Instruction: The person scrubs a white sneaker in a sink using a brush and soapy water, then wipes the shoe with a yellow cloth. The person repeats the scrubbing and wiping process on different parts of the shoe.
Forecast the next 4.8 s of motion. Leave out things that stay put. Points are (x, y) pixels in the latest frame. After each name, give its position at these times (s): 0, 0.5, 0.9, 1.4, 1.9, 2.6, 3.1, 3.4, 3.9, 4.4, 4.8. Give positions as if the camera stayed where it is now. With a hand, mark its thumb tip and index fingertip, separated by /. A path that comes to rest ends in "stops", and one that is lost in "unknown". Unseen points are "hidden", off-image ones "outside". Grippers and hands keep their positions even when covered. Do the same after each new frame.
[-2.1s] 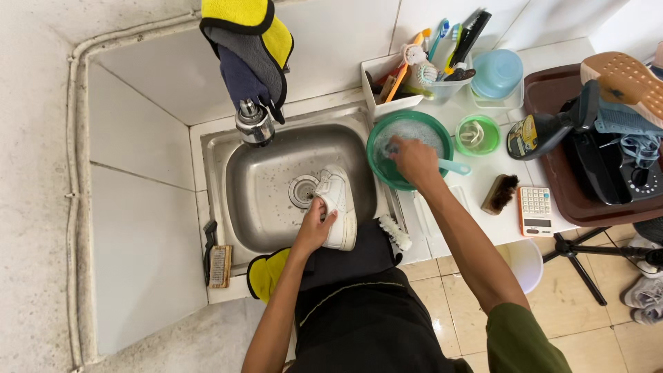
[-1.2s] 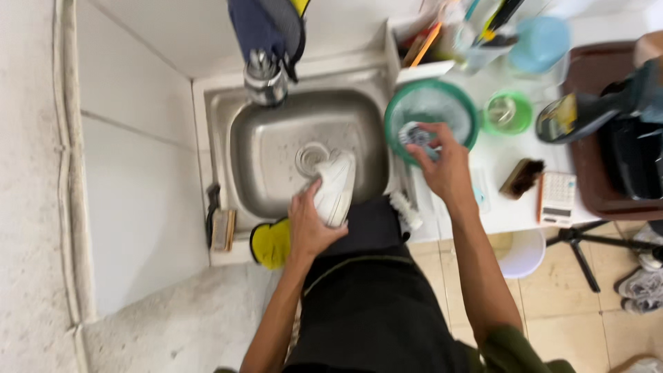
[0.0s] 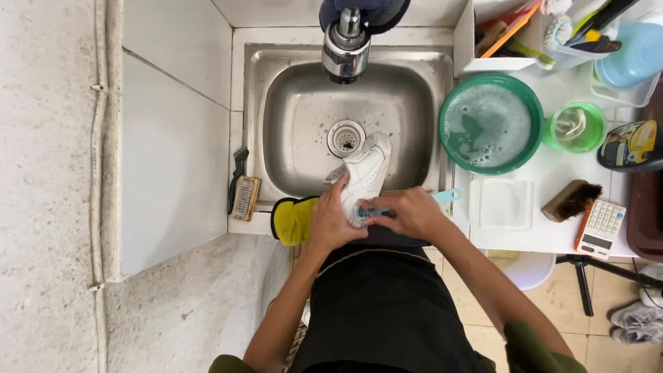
white sneaker: (364, 178) (365, 177) (366, 174) (365, 176) (367, 177) (359, 198) (355, 176) (359, 170) (348, 178) (339, 178) (335, 176)
light blue scrub brush: (407, 204) (431, 172) (430, 192) (428, 176) (433, 188) (441, 164) (412, 153) (418, 160) (431, 199) (432, 197) (461, 166)
left hand: (367, 230)/(347, 172) (368, 229)/(351, 170) (368, 227)/(351, 169) (367, 229)/(347, 170) (372, 215)/(353, 176) (348, 212)/(340, 216) (347, 204)/(325, 183) (376, 190)/(365, 151) (366, 198)/(368, 158) (353, 196)/(360, 165) (351, 193)/(364, 171)
right hand: (367, 223)/(366, 209) (386, 186)/(387, 175) (380, 200)/(381, 188) (392, 161)/(400, 162) (388, 184)/(392, 172) (395, 154)/(400, 141) (384, 142)/(402, 108) (375, 154)/(419, 119) (383, 210)/(382, 205) (380, 209)/(380, 204) (409, 169)/(410, 152)

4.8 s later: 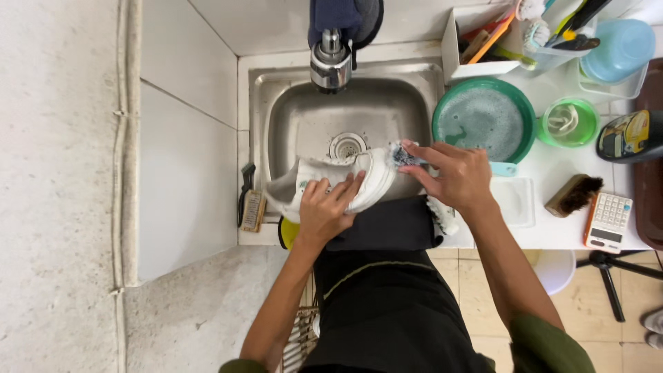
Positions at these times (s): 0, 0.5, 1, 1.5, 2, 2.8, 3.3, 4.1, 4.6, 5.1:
white sneaker: (337, 180) (381, 161) (355, 155) (361, 170) (381, 171) (394, 166) (406, 176) (375, 197) (368, 204) (376, 202)
light blue scrub brush: (453, 163) (505, 159) (476, 164) (468, 178) (475, 190) (447, 198) (456, 215) (417, 227) (422, 220) (395, 244)
left hand: (353, 197)/(364, 174) (385, 184)/(374, 156) (397, 172)/(400, 151) (398, 182)/(391, 158) (401, 199)/(400, 180) (412, 192)/(392, 171) (425, 220)/(408, 198) (377, 236)/(365, 230) (367, 245)/(354, 231) (377, 248)/(364, 241)
right hand: (404, 168)/(404, 152) (465, 144)/(472, 132) (424, 157)/(428, 140) (421, 172)/(425, 162) (425, 184)/(430, 174) (397, 194)/(404, 177) (409, 214)/(410, 203) (370, 232)/(375, 224) (383, 221)/(388, 207) (350, 261)/(355, 248)

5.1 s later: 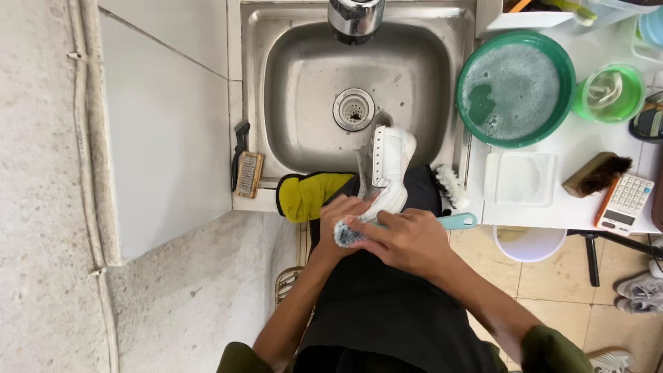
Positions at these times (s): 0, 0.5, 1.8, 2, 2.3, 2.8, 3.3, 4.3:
white sneaker: (385, 176) (369, 176) (438, 101) (433, 107) (396, 114) (357, 167) (349, 173) (420, 111)
light blue scrub brush: (406, 226) (432, 199) (468, 144) (512, 148) (529, 139) (430, 190) (410, 160) (469, 109)
left hand: (384, 227)/(370, 218) (363, 221)/(352, 210) (453, 123)/(429, 97) (435, 113)/(423, 126) (392, 116)/(386, 125) (351, 156)/(351, 147) (352, 156)/(349, 144) (412, 143)/(402, 126)
right hand: (355, 241)/(361, 228) (390, 190)/(397, 178) (459, 115)/(463, 94) (489, 114)/(505, 106) (495, 118)/(503, 97) (385, 191)/(381, 183) (369, 152)/(369, 137) (458, 91)/(452, 83)

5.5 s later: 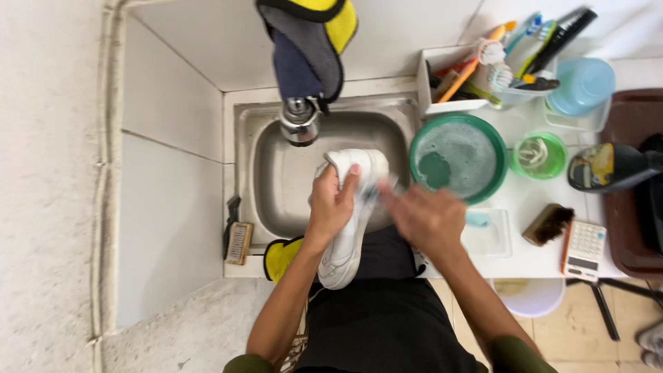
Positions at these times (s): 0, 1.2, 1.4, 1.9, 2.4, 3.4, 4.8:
white sneaker: (348, 214) (341, 225) (357, 226) (349, 196) (381, 202) (344, 214) (330, 244)
light blue scrub brush: (425, 205) (421, 208) (434, 203) (445, 216) (470, 201) (431, 230) (395, 241)
left hand: (357, 162)/(357, 175) (348, 192)/(346, 207) (359, 209)/(353, 224) (337, 188)/(336, 203) (394, 179)/(373, 214) (344, 194)/(338, 218) (311, 268)/(298, 282)
right hand: (386, 192)/(399, 211) (373, 210)/(379, 202) (393, 197)/(390, 189) (411, 210)/(418, 208) (439, 187)/(449, 170) (395, 233)/(400, 234) (362, 252)/(366, 236)

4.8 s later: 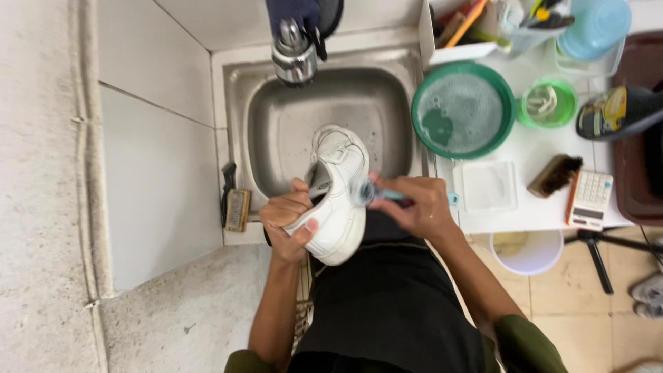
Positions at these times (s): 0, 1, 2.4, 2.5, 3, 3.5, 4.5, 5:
white sneaker: (337, 197) (333, 159) (323, 162) (335, 178) (345, 153) (343, 176) (338, 179) (339, 184)
light blue scrub brush: (404, 195) (389, 162) (387, 171) stops
thin black brush: (226, 193) (226, 193) (235, 148) (263, 136) (465, 152) (393, 137) (430, 155) (432, 152)
left hand: (317, 221)/(304, 238) (316, 154)/(312, 175) (319, 184)/(318, 184) (328, 177)/(328, 179) (344, 171)/(337, 158) (328, 210)/(310, 180) (357, 194)/(350, 172) (360, 200)/(358, 177)
right hand: (369, 206)/(374, 189) (372, 165)/(372, 164) (229, 136)/(232, 130) (259, 125)/(257, 113) (451, 149)/(451, 144) (370, 137)/(384, 131) (405, 144)/(410, 164) (400, 146)/(409, 169)

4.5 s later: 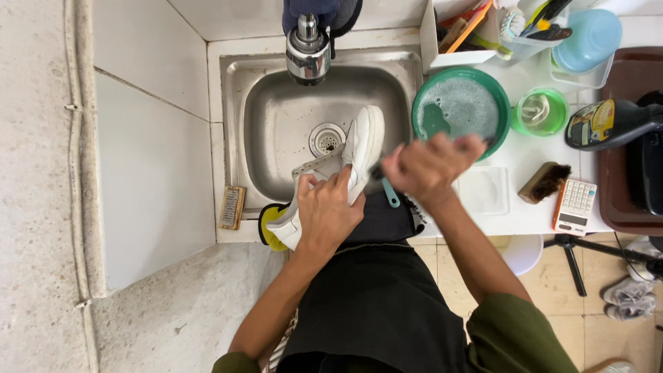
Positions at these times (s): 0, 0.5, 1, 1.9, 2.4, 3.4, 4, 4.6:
white sneaker: (337, 176) (337, 181) (342, 178) (354, 183) (373, 185) (375, 175) (360, 185) (364, 168)
thin black brush: (430, 155) (434, 153) (447, 139) (485, 114) (490, 132) (487, 137) (513, 162) (495, 140)
left hand: (355, 192)/(349, 169) (358, 198)/(356, 175) (360, 193)/(363, 173) (365, 203)/(368, 191) (374, 210)/(376, 197) (405, 200)/(411, 166) (396, 204)/(399, 187) (387, 189)/(379, 167)
right hand: (405, 144)/(409, 164) (401, 146)/(407, 169) (415, 133)/(421, 154) (451, 110)/(452, 131) (453, 120)/(455, 144) (451, 129)/(457, 141) (468, 144)/(468, 167) (466, 128)/(464, 149)

